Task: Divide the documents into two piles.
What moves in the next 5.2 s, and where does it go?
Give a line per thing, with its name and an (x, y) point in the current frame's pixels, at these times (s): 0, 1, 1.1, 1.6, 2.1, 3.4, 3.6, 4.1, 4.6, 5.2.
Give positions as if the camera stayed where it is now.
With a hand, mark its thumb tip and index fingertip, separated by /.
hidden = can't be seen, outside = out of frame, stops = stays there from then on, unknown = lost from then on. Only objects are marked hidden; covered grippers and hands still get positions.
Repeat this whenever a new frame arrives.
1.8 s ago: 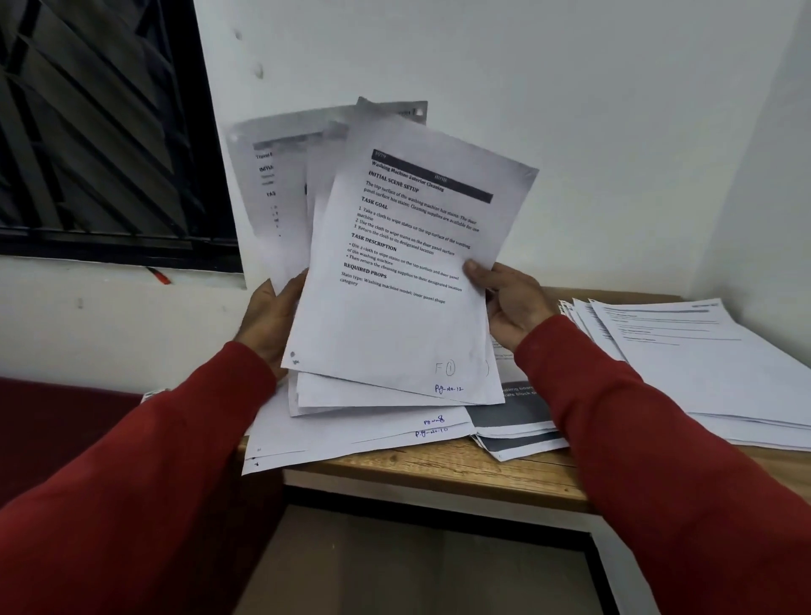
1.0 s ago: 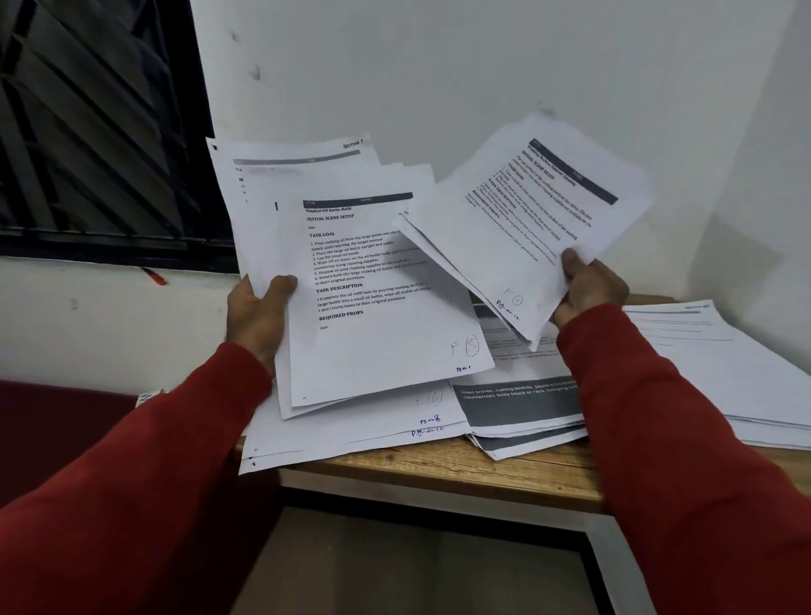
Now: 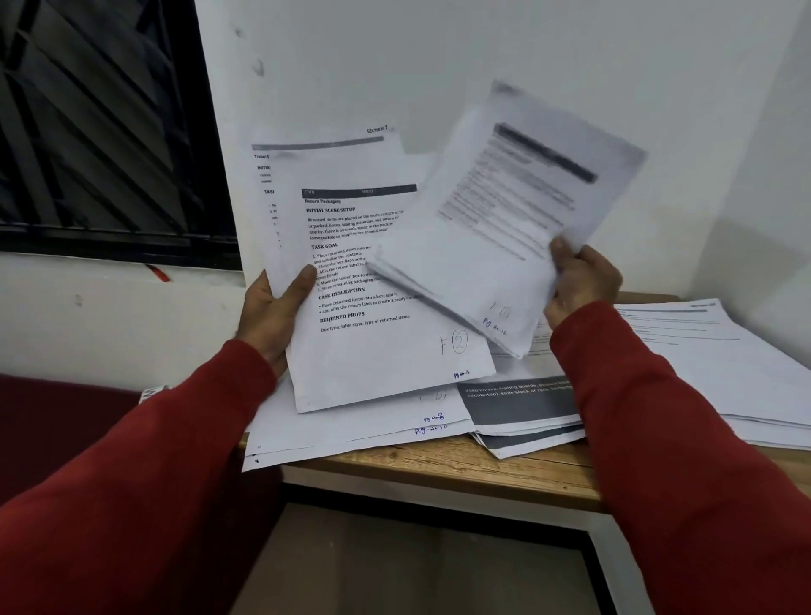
white document stack with dark title bar and blue handwriting: (507, 218) (488, 261) (485, 265) (483, 256) (471, 240) (487, 286) (454, 322) (435, 345) (550, 242) (505, 238)
white printed sheets with thin grey header: (336, 260) (327, 258) (329, 263) (324, 274) (319, 283) (322, 305) (323, 286) (340, 261) (346, 281) (357, 279)
left hand: (314, 272)/(315, 258) (288, 266)/(296, 256) (297, 266)/(302, 257) (301, 280)/(300, 274) (304, 292)/(310, 288) (302, 313)/(297, 301) (320, 296)/(318, 292) (333, 300)/(327, 284) (304, 283)/(303, 273) (315, 285)/(315, 275)
right hand: (545, 249)/(549, 249) (512, 250)/(506, 264) (491, 252)/(485, 260) (509, 250)/(502, 256) (510, 259)/(486, 267) (506, 293)/(490, 305) (476, 310)/(464, 311) (466, 317)/(481, 300) (582, 269)/(592, 266) (542, 251)/(525, 244)

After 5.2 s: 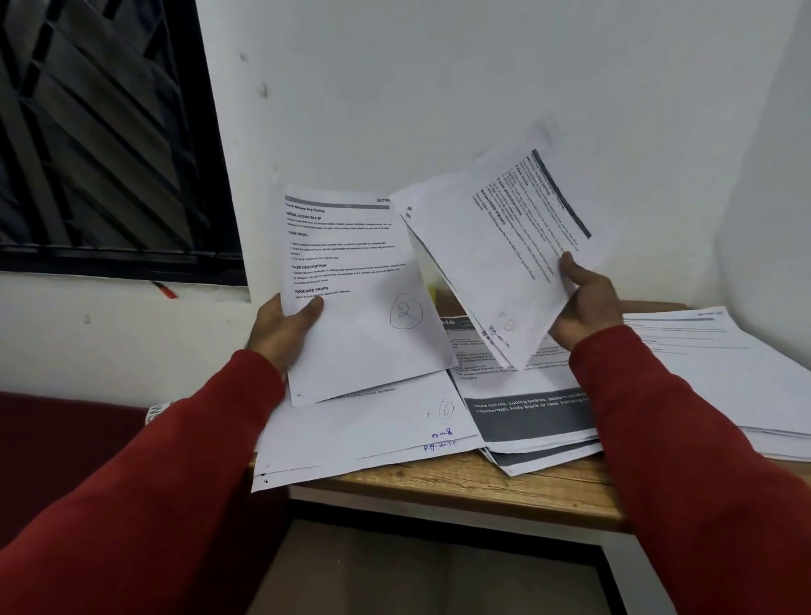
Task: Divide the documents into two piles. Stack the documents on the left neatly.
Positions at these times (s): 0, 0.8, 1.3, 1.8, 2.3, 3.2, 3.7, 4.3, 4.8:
white document stack with dark title bar and blue handwriting: (507, 251) (492, 269) (409, 342) (386, 394) (399, 366) stops
white printed sheets with thin grey header: (361, 294) (341, 288) (207, 261) (178, 237) (405, 310) (577, 342) (564, 330) (538, 314) (556, 320)
white document stack with sparse text: (710, 377) (710, 377) (710, 377) (710, 377) (710, 377) (710, 377) (712, 375) (699, 378) (740, 389)
left hand: (319, 301)/(319, 291) (311, 297)/(311, 289) (183, 281)/(167, 272) (161, 268)/(147, 254) (366, 304)/(365, 294) (526, 334)/(520, 311) (514, 332)/(506, 310) (491, 323)/(483, 307) (512, 324)/(506, 310)
right hand: (544, 263)/(527, 256) (526, 281)/(534, 260) (449, 329)/(444, 307) (420, 338)/(415, 334) (476, 291)/(475, 283) outside (686, 398)/(700, 366) (729, 388)/(726, 356) outside

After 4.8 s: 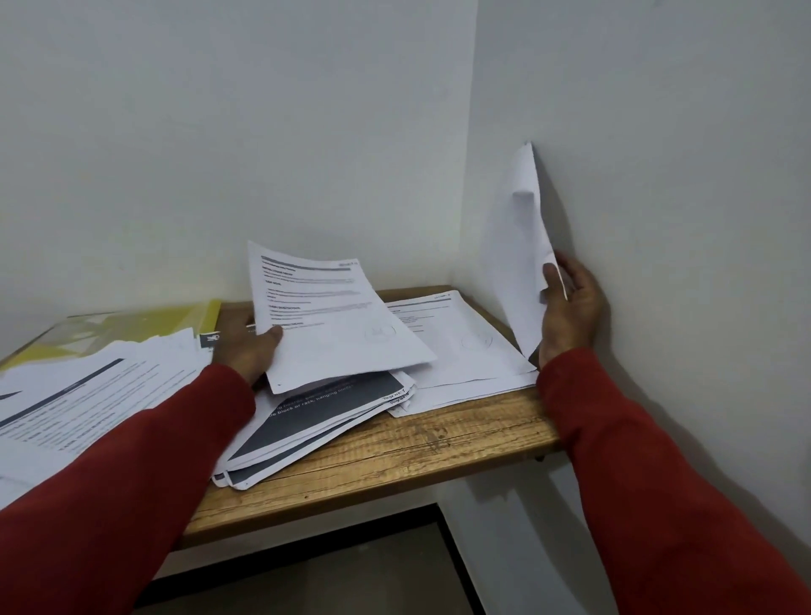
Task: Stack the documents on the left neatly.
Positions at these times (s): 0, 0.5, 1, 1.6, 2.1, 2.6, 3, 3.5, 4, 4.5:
white document stack with dark title bar and blue handwriting: (91, 403) (91, 403) (91, 403) (91, 403) (42, 457) (50, 440) (45, 451) (54, 424) outside outside
white printed sheets with thin grey header: (327, 317) (389, 342) hidden hidden hidden hidden hidden hidden hidden hidden
white document stack with sparse text: (466, 349) (444, 342) (429, 344) (408, 347) stops
left hand: (284, 328)/(278, 315) (379, 323)/(360, 340) (302, 315)/(326, 298) outside outside outside outside (19, 374)/outside outside outside
right hand: (543, 272)/(550, 256) (453, 343)/(450, 335) (455, 340)/(445, 336) (236, 375)/(262, 348) (127, 393)/(175, 351) (183, 348)/(184, 369) (156, 382)/(163, 387) (145, 366)/(161, 302) (99, 229)/(138, 167) (99, 298)/(123, 246)

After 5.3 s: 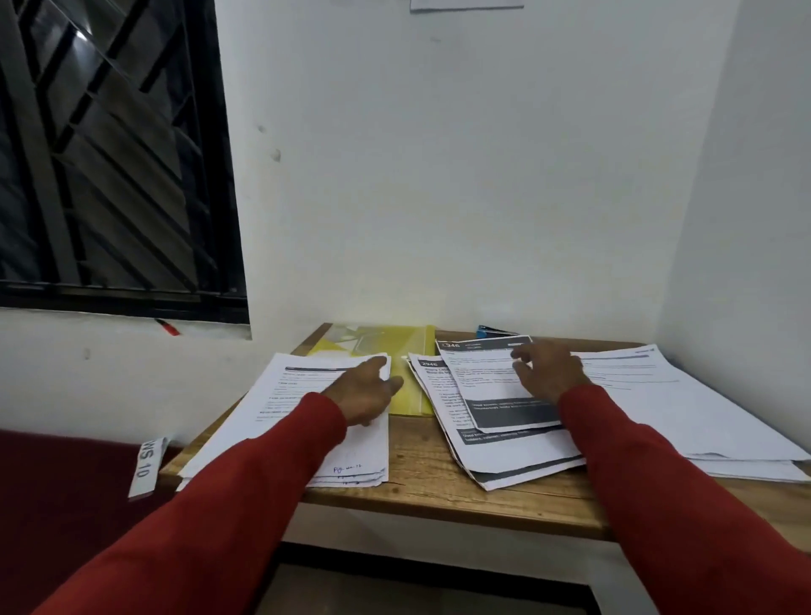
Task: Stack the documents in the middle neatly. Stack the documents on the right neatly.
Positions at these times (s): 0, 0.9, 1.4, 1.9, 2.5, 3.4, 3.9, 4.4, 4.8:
document stack with wide dark grey bands: (501, 406) (505, 412) (484, 334) (534, 278) (498, 421) (488, 409) stops
white document stack with sparse text: (672, 406) (672, 406) (672, 406) (672, 406) (682, 410) (644, 399) (680, 273) (717, 317) (708, 334)
left hand: (401, 377)/(386, 361) (462, 383)/(430, 355) (429, 312)/(401, 272) (480, 284)/(447, 250) (449, 417)/(434, 366) (605, 370)/(595, 363) (612, 284)/(589, 269) (645, 287)/(629, 275) (622, 330)/(615, 310)
right hand: (517, 362)/(511, 358) (485, 406)/(484, 400) (518, 330)/(519, 320) (569, 299)/(580, 272) (575, 362)/(574, 360) (675, 390)/(694, 369) (732, 297)/(753, 273) (776, 293)/(798, 274) (757, 351)/(766, 331)

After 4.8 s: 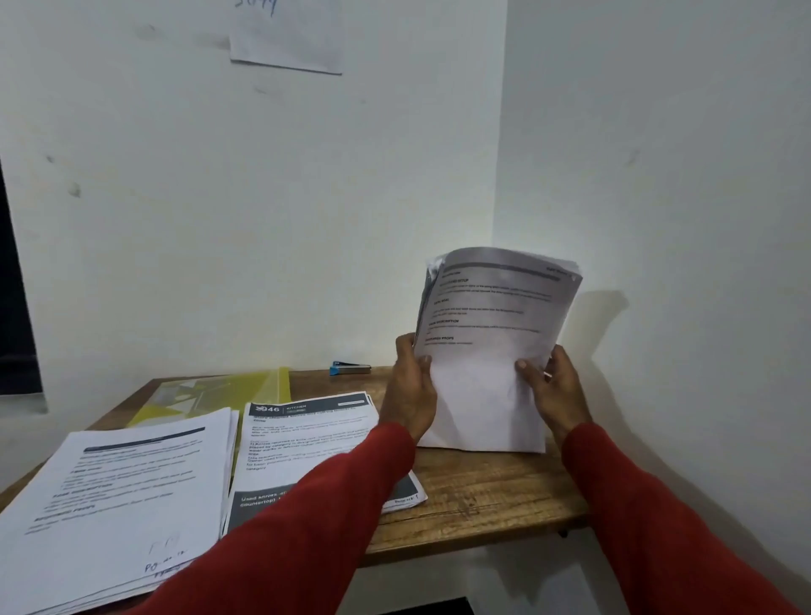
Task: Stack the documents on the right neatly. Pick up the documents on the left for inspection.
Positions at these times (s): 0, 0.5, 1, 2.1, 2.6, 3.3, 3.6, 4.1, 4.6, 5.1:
white document stack with dark title bar and blue handwriting: (120, 501) (120, 501) (120, 501) (135, 506) (132, 501) (133, 496) (137, 498) (134, 482) (153, 306) (308, 348)
white document stack with sparse text: (488, 353) (487, 441) (466, 426) stops
left hand: (425, 357)/(420, 340) (423, 437)/(415, 418) (407, 410)/(410, 402) (72, 482)/(27, 478) (92, 472)/(55, 467) (74, 474)/(76, 434) (74, 487)/(82, 433) (80, 454)/(83, 444) (82, 309)/(62, 291) (247, 330)/(225, 313)
right hand: (521, 362)/(526, 345) (522, 429)/(527, 403) (484, 400)/(483, 379) (230, 463)/(232, 456) (229, 465)/(232, 457) (229, 463)/(231, 455) (230, 463)/(232, 454) (221, 444)/(229, 431) (225, 336)/(233, 308) (346, 334)/(357, 316)

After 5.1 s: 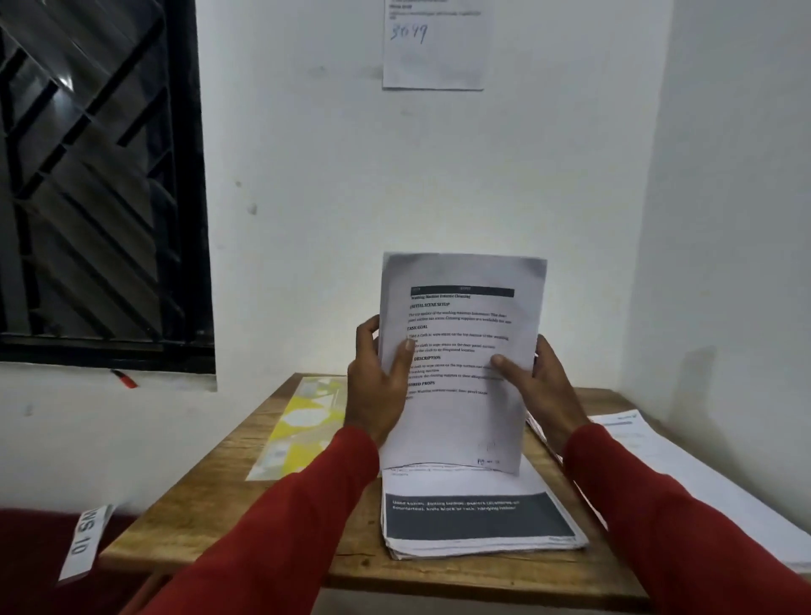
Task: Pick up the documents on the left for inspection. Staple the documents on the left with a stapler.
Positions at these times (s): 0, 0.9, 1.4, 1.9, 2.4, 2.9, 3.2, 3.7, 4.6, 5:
white document stack with dark title bar and blue handwriting: (459, 361) (430, 351) (424, 401) (436, 421) (436, 422) (438, 424) (442, 407) (381, 420) (383, 452) (387, 444)
small blue and silver stapler: (468, 384) (468, 384) (468, 384) (468, 384) (468, 384) (468, 384) (468, 384) (468, 384) (466, 380) (457, 343)
left hand: (409, 339)/(391, 322) (378, 320)/(379, 315) (353, 336)/(344, 304) (366, 344)/(358, 319) (370, 344)/(357, 316) (367, 342)/(356, 320) (377, 352)/(387, 351) (333, 371)/(344, 374) (342, 391)/(352, 391) (348, 384)/(357, 383)
right hand: (498, 350)/(507, 333) (478, 357)/(473, 343) (465, 389)/(454, 376) (462, 377)/(468, 344) (465, 381)/(472, 333) (465, 383)/(472, 336) (472, 378)/(485, 333) (510, 373)/(517, 353) (473, 384)/(474, 380) (461, 345)/(463, 338)

